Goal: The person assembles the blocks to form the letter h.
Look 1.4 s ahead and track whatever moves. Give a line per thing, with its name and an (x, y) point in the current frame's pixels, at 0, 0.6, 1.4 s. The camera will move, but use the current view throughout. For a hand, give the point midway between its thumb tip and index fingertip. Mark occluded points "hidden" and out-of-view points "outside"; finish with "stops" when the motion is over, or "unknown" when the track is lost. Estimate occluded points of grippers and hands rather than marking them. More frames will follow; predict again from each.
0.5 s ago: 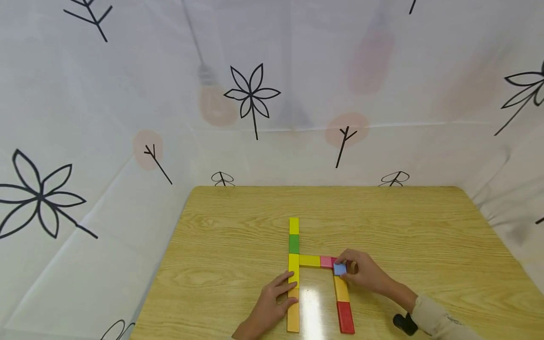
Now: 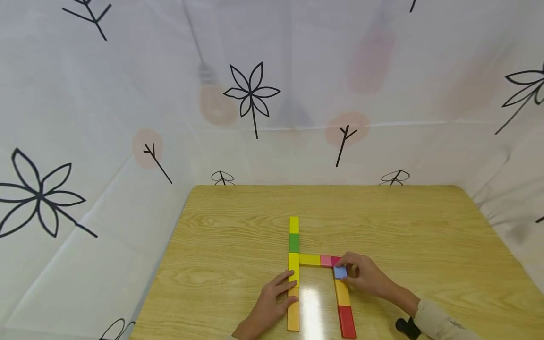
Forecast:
right hand: (346, 276) (348, 288) (351, 308)

